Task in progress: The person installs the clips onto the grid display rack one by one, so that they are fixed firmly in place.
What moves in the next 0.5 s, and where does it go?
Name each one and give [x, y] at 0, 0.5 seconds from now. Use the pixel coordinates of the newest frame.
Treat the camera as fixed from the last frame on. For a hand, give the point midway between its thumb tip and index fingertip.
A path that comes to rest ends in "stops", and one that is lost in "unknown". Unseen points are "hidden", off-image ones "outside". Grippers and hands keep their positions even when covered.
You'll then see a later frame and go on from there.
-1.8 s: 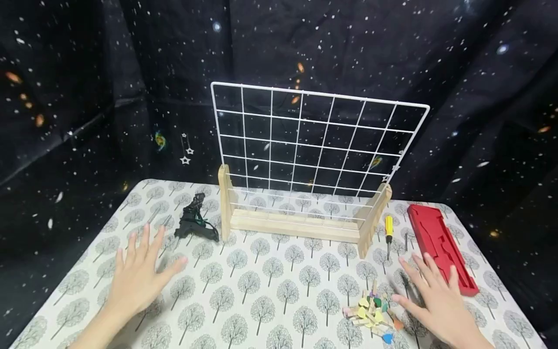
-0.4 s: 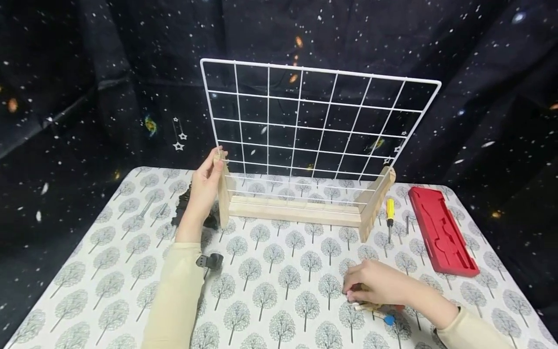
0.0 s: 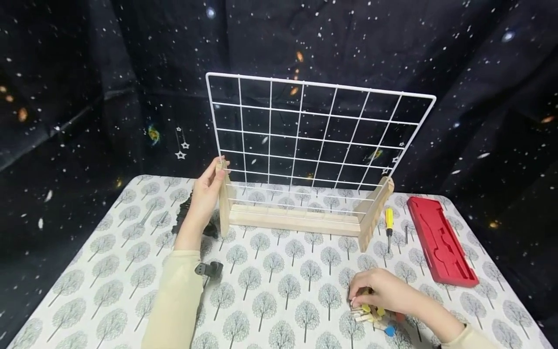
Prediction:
pink heart wooden clip: [353, 304] [350, 262]
right hand: [346, 300] [340, 260]

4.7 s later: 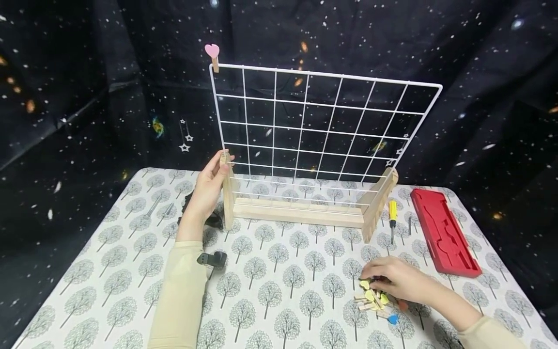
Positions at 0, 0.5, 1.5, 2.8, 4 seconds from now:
pale yellow heart wooden clip: [365, 285] [365, 283] [306, 190] [232, 51] [234, 58]
right hand: [358, 280] [357, 280] [299, 191] [227, 47] [245, 49]

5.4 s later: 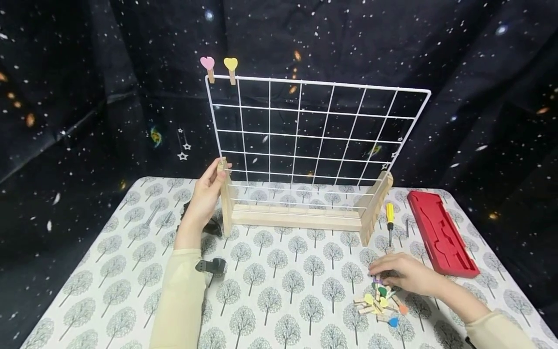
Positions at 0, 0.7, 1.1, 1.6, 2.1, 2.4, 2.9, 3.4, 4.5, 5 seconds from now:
purple heart wooden clip: [377, 281] [374, 274] [363, 249] [322, 198] [280, 94] [262, 67] [252, 66] stops
right hand: [369, 274] [366, 268] [354, 248] [312, 197] [268, 95] [251, 66] [245, 64] [243, 71] [260, 77] [307, 199]

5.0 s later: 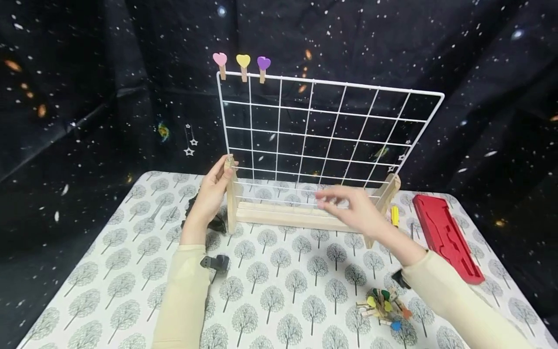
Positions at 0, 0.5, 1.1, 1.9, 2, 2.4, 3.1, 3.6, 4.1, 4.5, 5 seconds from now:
bright yellow heart wooden clip: [370, 302] [370, 302] [371, 303] [371, 287] [368, 281] [348, 267] [308, 153] [299, 62] [292, 70] stops
right hand: [314, 200] [351, 281] [363, 302] [367, 284] [364, 279] [346, 262] [305, 149] [295, 60] [288, 67] [282, 68] [282, 65]

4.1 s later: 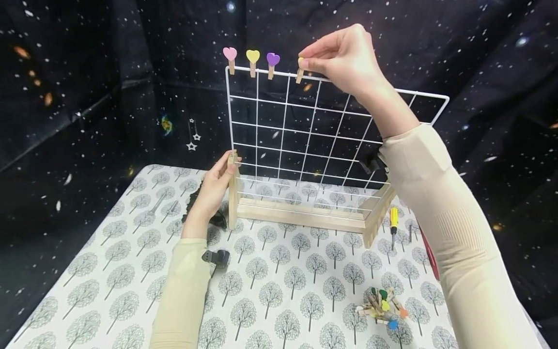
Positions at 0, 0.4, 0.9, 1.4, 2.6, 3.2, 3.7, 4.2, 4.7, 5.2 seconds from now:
dark green heart wooden clip: hidden hidden hidden hidden [379, 294] [378, 293] [380, 286] [365, 273] [344, 177] [324, 71]
right hand: [297, 65] [292, 66] [292, 63] [313, 106] [374, 288] [375, 292] [371, 283] [358, 271] [337, 174] [321, 65]

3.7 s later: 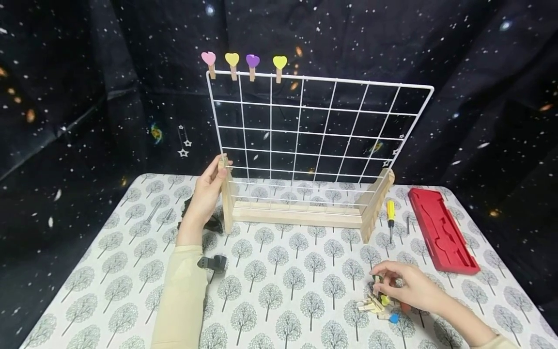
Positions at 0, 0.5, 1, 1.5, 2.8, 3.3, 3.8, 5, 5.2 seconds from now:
dark green heart wooden clip: [377, 280] [360, 269] [331, 174] [303, 69] stops
right hand: [368, 278] [353, 266] [324, 172] [298, 63] [293, 68] [311, 91] [326, 198] [373, 284] [373, 283]

